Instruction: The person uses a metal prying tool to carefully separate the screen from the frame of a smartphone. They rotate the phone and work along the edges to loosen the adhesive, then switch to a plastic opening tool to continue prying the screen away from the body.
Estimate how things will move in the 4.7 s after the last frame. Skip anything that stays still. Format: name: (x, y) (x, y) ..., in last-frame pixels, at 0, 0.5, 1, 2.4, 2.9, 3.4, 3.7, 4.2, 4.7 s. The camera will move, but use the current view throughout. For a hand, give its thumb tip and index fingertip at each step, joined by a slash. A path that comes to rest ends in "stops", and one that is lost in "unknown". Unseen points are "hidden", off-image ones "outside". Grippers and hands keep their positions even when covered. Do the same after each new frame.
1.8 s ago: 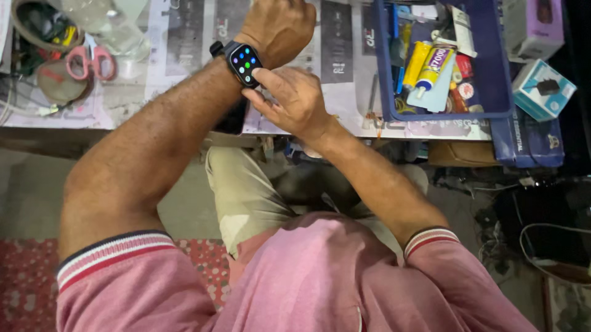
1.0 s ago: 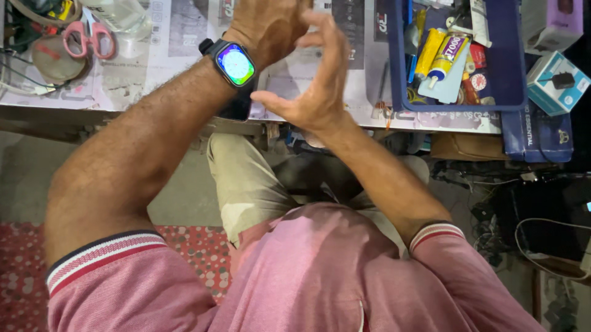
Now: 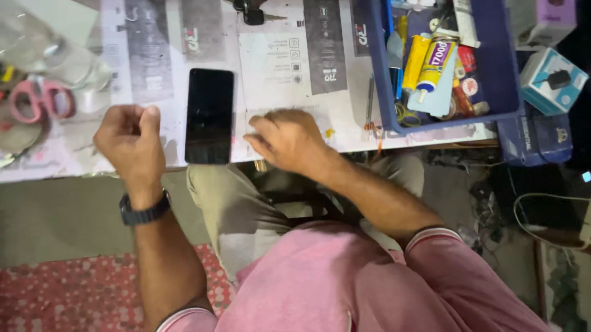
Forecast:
red-and-blue smartphone: (210, 116) (210, 116) (210, 116) (205, 117) (207, 117) (239, 94) (238, 94) (240, 104) (246, 99)
left hand: (151, 112)/(148, 123) (153, 105)/(151, 115) (156, 109)/(153, 122) (225, 120)/(173, 95) (210, 113)/(185, 103) (236, 97)/(224, 94) (232, 99)/(231, 88) (232, 108)/(224, 91) (208, 86)/(205, 77)
right hand: (247, 139)/(254, 126) (237, 124)/(246, 115) (245, 120)/(251, 112) unknown

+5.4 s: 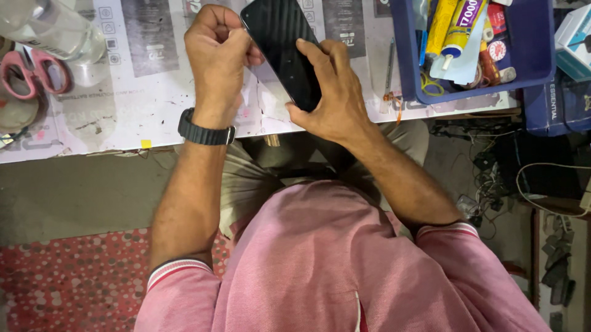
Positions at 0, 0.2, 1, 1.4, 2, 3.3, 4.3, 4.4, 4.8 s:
red-and-blue smartphone: (284, 51) (292, 47) (293, 55) (292, 56) (296, 45) (290, 60) (303, 55) (299, 58) (297, 61)
small SIM card tray: hidden (257, 26) (255, 32) (258, 33) (259, 21) (251, 34) (200, 75) (179, 89) (161, 92)
left hand: (244, 26)/(240, 24) (243, 28)/(246, 23) (244, 26)/(252, 38) (244, 28)/(259, 36) (257, 27)/(261, 28) (243, 26)/(248, 35) (193, 73)/(192, 83) (172, 86)/(169, 94) (148, 93)/(146, 95)
right hand: (291, 108)/(304, 41) (294, 103)/(317, 36) (293, 106)/(314, 42) (297, 117)/(306, 46) (298, 114)/(313, 41) (287, 94)/(302, 44) (288, 78)/(310, 29) (282, 79)/(303, 28) (279, 81)/(300, 31)

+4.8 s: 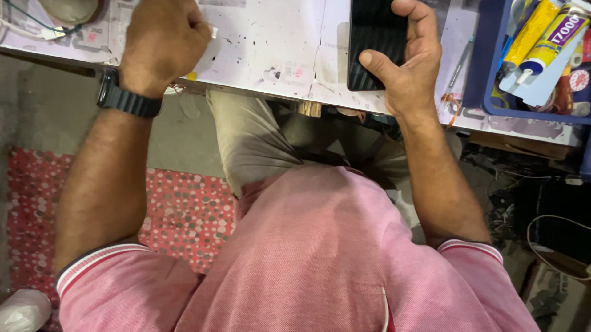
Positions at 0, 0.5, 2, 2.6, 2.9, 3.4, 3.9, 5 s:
red-and-blue smartphone: (377, 32) (378, 32) (416, 43) (405, 47) (405, 48) (413, 37) (415, 41) outside
small SIM card tray: (213, 32) (204, 25) (238, 20) stops
left hand: (201, 30)/(198, 32) (185, 24)/(178, 29) (404, 3)/outside (385, 19)/outside (385, 19)/outside (396, 15)/outside (391, 17)/outside outside/(575, 112)
right hand: (350, 50)/outside (357, 52)/(394, 1) (434, 78)/(406, 10) (413, 82)/(402, 10) (412, 81)/(398, 11) (417, 71)/outside (421, 66)/outside outside

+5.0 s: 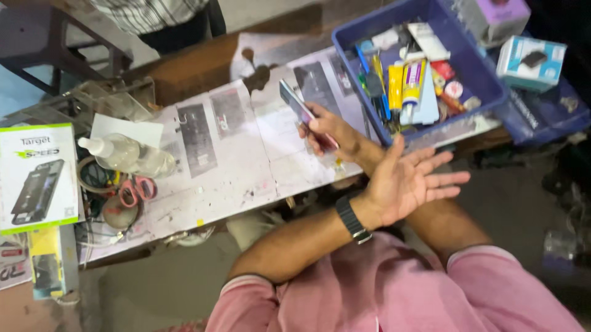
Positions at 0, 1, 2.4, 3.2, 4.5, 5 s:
red-and-blue smartphone: (305, 113) (313, 138) (311, 168) (307, 170) (314, 139) (307, 158)
left hand: (396, 135)/(436, 147) (392, 307)/(422, 256) (299, 161)/(286, 140) (301, 165)/(279, 154) (314, 171)/(304, 152) (294, 150)/(277, 133)
right hand: (315, 125)/(299, 113) (317, 144)/(305, 135) (319, 184)/(304, 154) (314, 189)/(304, 157) (308, 138)/(309, 128) (305, 165)/(291, 139)

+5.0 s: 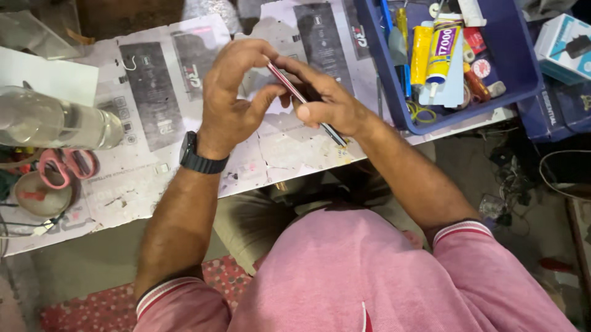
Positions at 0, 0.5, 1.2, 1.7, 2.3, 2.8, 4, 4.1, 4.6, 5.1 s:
red-and-blue smartphone: (306, 102) (301, 111) (303, 114) (303, 118) (305, 120) (305, 118) (300, 123) stops
left hand: (288, 89)/(264, 59) (290, 104)/(262, 84) (300, 114)/(265, 85) (300, 115)/(262, 91) (297, 118)/(267, 92) (297, 118)/(266, 89) (297, 117)/(261, 96) stops
right hand: (302, 114)/(275, 60) (300, 131)/(274, 74) (301, 132)/(278, 78) (301, 132)/(274, 83) (301, 128)/(272, 85) (301, 127)/(270, 87) (297, 137)/(272, 90) stops

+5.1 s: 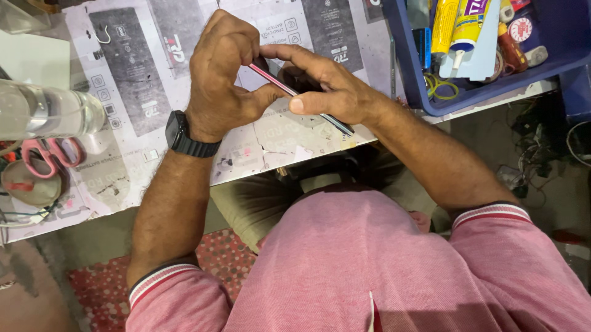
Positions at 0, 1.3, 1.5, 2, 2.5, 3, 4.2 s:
red-and-blue smartphone: (300, 94) (301, 64) (302, 65) (304, 54) (316, 72) (308, 78) (310, 83)
left hand: (300, 87)/(250, 63) (288, 107)/(280, 52) (286, 111)/(282, 57) (283, 72)/(270, 11) (281, 57)/(280, 41) (278, 54)/(270, 37) (298, 66)/(277, 25)
right hand: (298, 109)/(266, 52) (298, 123)/(307, 29) (295, 122)/(309, 31) (301, 100)/(299, 16) (336, 40)/(286, 75) (316, 50)/(275, 53) (328, 83)/(285, 47)

